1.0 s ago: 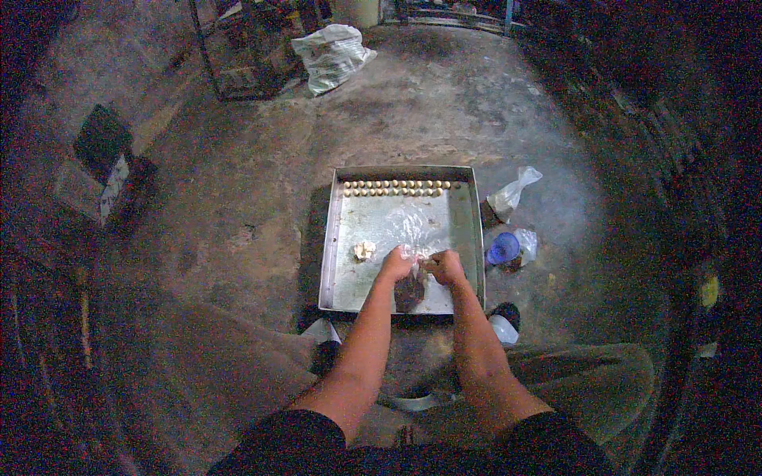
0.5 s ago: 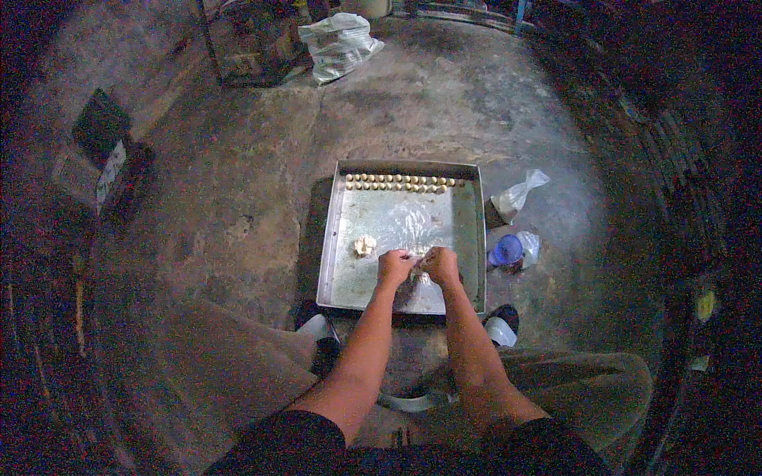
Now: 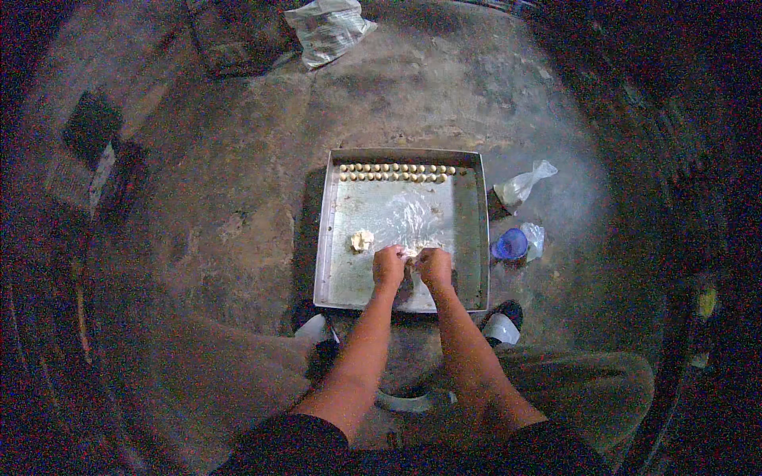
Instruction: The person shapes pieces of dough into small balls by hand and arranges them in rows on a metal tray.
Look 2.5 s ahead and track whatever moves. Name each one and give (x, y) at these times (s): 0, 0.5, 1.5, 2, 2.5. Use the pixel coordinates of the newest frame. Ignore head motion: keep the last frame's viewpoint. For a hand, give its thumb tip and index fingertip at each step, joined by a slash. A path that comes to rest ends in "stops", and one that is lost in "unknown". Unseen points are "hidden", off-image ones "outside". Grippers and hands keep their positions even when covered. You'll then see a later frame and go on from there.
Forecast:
small piece of pale dough: (411, 252) (414, 252) (414, 247) (421, 237) (443, 235)
left hand: (404, 255)/(401, 251) (393, 240)/(393, 241) (410, 253)/(392, 243) (422, 234)/(411, 217) (405, 236)/(396, 229)
right hand: (416, 263)/(421, 261) (420, 257)/(426, 256) (434, 252)/(438, 249) (425, 247)/(429, 224) (439, 239)/(444, 228)

